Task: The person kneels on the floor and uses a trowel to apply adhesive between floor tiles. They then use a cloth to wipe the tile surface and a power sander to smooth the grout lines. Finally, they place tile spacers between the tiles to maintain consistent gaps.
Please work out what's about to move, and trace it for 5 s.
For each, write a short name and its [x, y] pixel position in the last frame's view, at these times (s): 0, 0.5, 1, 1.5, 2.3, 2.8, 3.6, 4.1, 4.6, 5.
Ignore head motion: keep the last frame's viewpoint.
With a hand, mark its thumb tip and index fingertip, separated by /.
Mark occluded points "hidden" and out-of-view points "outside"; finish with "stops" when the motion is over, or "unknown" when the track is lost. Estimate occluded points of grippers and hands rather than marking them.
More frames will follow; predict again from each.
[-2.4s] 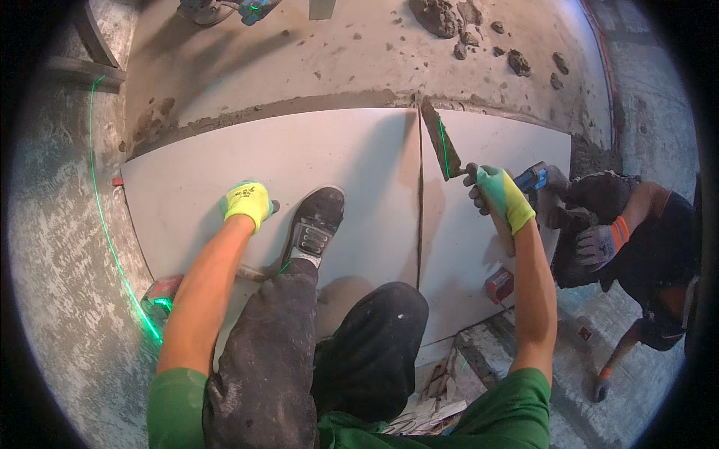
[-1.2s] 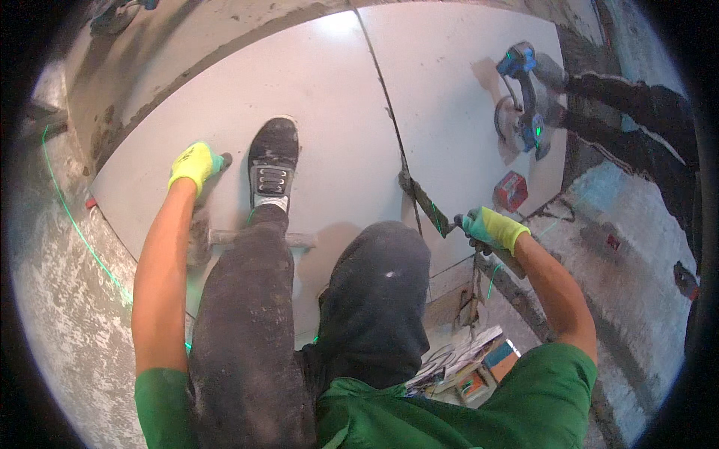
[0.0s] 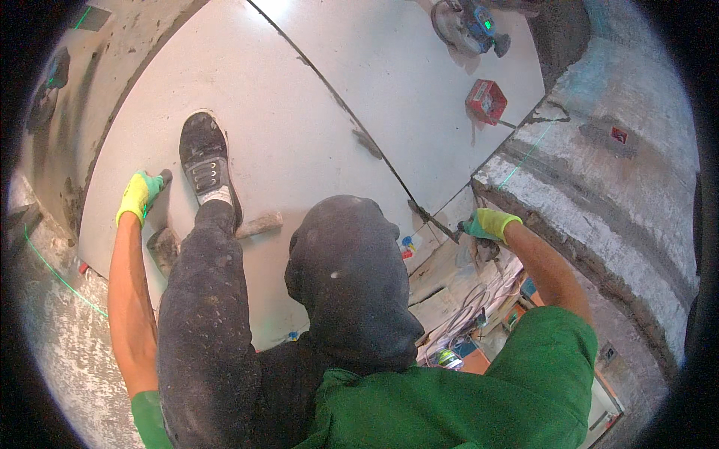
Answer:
square-ended trowel with light wooden handle: [443, 229] [426, 116] outside [372, 37] [356, 130] hidden outside outside outside outside
left hand: [164, 172]/[154, 189] [175, 175]/[159, 184] [187, 177]/[174, 186] [178, 176]/[163, 187] [171, 177]/[158, 195] [182, 180]/[168, 191] [182, 177]/[168, 186] [185, 178]/[171, 188] [165, 177]/[154, 194] [132, 171]/[122, 173]
right hand: [461, 227]/[474, 229] [473, 123]/[468, 131] outside [392, 87]/[390, 89] [376, 161]/[382, 160] unknown

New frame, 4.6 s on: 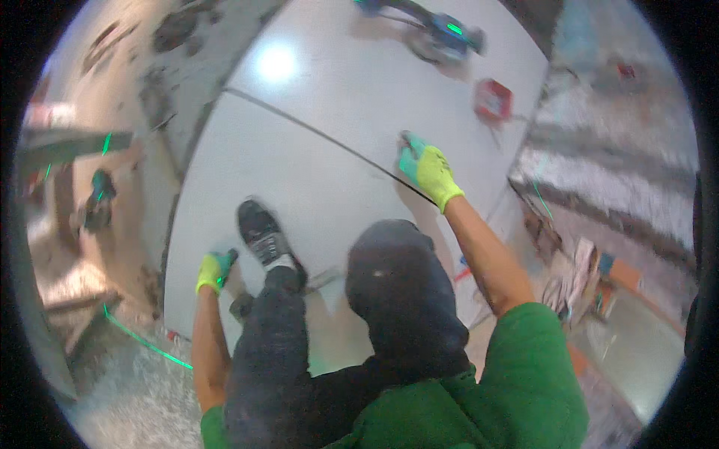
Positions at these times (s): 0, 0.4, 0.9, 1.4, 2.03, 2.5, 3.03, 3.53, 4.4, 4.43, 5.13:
left hand: [234, 252]/[227, 267] [202, 251]/[193, 254] [116, 247]/[117, 239] [147, 240]/[145, 181] [268, 261]/[260, 216] [231, 281]/[222, 240] [227, 307]/[219, 270] [355, 314]/[374, 265] [345, 309]/[342, 282] [325, 292]/[319, 272] [638, 365]/[627, 360]
right hand: [403, 154]/[407, 140] [421, 230]/[439, 216] [468, 251]/[472, 249] [452, 240]/[466, 237] [463, 211]/[473, 198] [474, 190]/[481, 184] [486, 198]/[484, 196] [518, 237]/[517, 231] [467, 440]/[462, 430] [464, 440]/[458, 431] [442, 419]/[431, 416]

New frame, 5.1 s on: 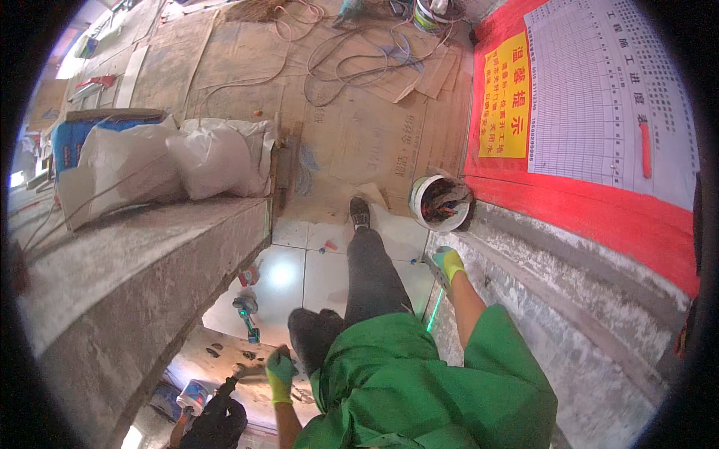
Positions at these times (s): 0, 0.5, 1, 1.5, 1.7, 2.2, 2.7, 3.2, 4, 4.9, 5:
grey-brown cloth rag: [447, 198] [447, 195] [448, 159] [262, 93] [290, 58] [249, 34] [161, 62] [157, 159] [204, 97] [292, 251] [292, 250]
pointed steel trowel: hidden hidden hidden hidden hidden hidden hidden [45, 180] [49, 146] [250, 155] [251, 164]
left hand: [282, 354]/[286, 351] [316, 273]/[313, 256] [332, 213]/[321, 184] [320, 125]/[309, 122] [298, 93]/[287, 85] [235, 55]/[225, 54] [149, 92]/[141, 89] [194, 150]/[199, 155] [235, 133]/[241, 131] [294, 211]/[288, 225] [287, 204]/[279, 214]
right hand: [433, 253]/[435, 254] [446, 183]/[457, 183] [473, 176]/[475, 169] [338, 92]/[328, 93] [311, 55]/[304, 59] [288, 24]/[276, 27] [202, 36]/[203, 41] [80, 126]/[78, 128] [75, 122]/[78, 127] [274, 141]/[280, 140] [279, 152]/[286, 150]

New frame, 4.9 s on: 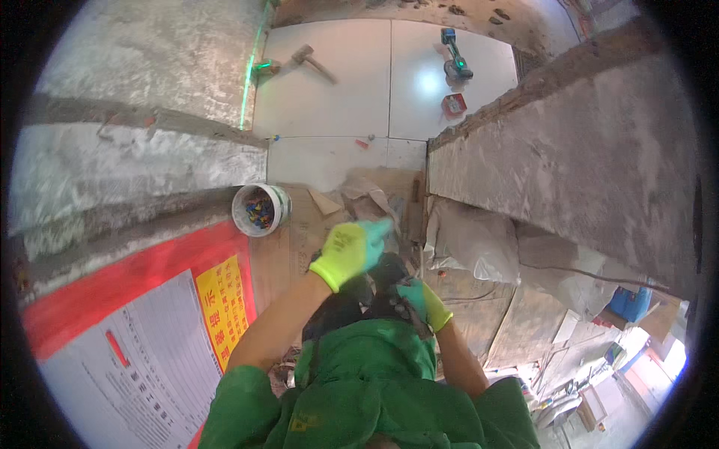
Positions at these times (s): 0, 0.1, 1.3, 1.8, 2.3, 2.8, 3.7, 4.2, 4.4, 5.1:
grey-brown cloth rag: [371, 202] [374, 199] [412, 146] [398, 144] [391, 161] [385, 154] [381, 142] [388, 140] [388, 135] [387, 88]
pointed steel trowel: [404, 305] [404, 298] [366, 158] [368, 145] [368, 149] [371, 151] [370, 130] [372, 141] [373, 136] [377, 87]
left hand: [373, 238]/[381, 220] [381, 243]/[391, 228] [370, 169]/[382, 174] [383, 135]/[390, 124] [373, 189]/[373, 191] [367, 162]/[369, 164] [383, 130]/[383, 132] [395, 153]/[389, 160] [397, 149]/[390, 153] [369, 70]/[366, 63]
right hand: [399, 291]/[395, 288] [394, 281]/[389, 278] [379, 183]/[374, 187] [382, 170]/[377, 175] [380, 173]/[374, 178] [380, 168]/[375, 176] [374, 153]/[371, 158] [371, 158]/[370, 161] [372, 151]/[371, 152] [376, 100]/[375, 103]

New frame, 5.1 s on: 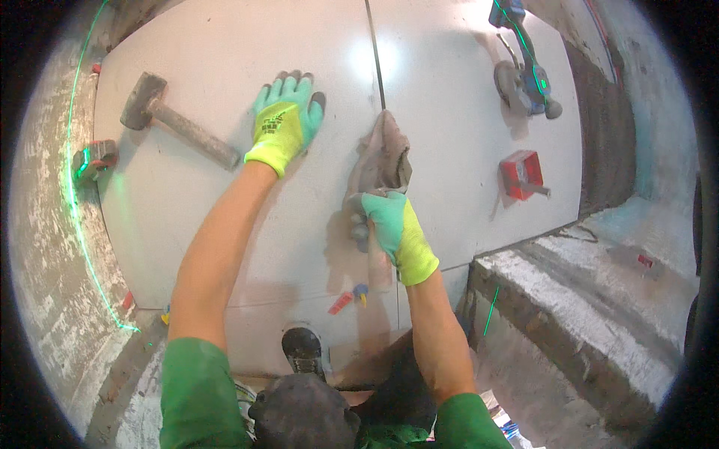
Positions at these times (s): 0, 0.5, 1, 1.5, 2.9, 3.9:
grey-brown cloth rag: [382, 159] [365, 15] hidden hidden [412, 349] [410, 293]
pointed steel trowel: [380, 213] [364, 61] outside hidden [425, 381] [438, 329]
left hand: [319, 99]/[306, 77] [309, 83]/[295, 51] [314, 96]/[300, 64] [316, 92]/[300, 62] [384, 390]/[407, 323] [389, 314]/[387, 298]
right hand: [360, 201]/[355, 209] [346, 46]/[341, 53] unknown

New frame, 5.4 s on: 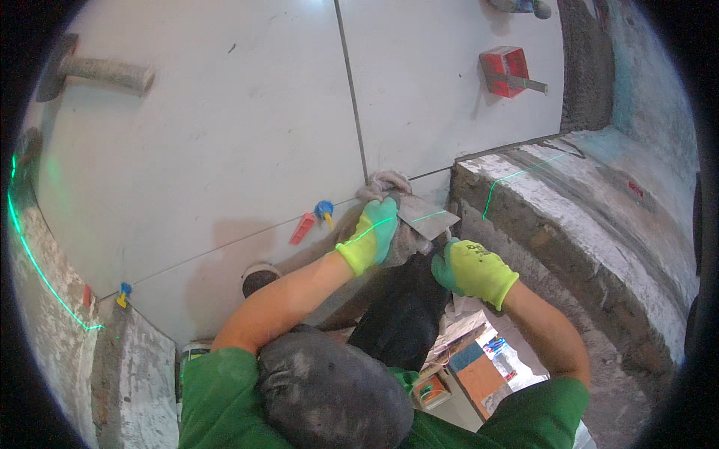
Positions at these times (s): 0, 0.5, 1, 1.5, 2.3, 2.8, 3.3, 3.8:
grey-brown cloth rag: [385, 191] [387, 190] [384, 190] [436, 171] [486, 160] [60, 207] [84, 254] [293, 355]
pointed steel trowel: [429, 220] [430, 220] [420, 226] [459, 208] [462, 252] [193, 304] [296, 263] [326, 319]
left hand: [390, 200]/[397, 208] [387, 200]/[403, 201] [388, 198]/[396, 192] [432, 177]/[444, 174] [436, 217]/[442, 215] unknown
right hand: [436, 264]/[447, 259] [447, 255]/[432, 245] [428, 262]/[414, 246] [454, 243]/[444, 229] [427, 294]/[434, 272] [272, 346]/[268, 293] [320, 298]/[320, 275] [347, 333]/[350, 314]

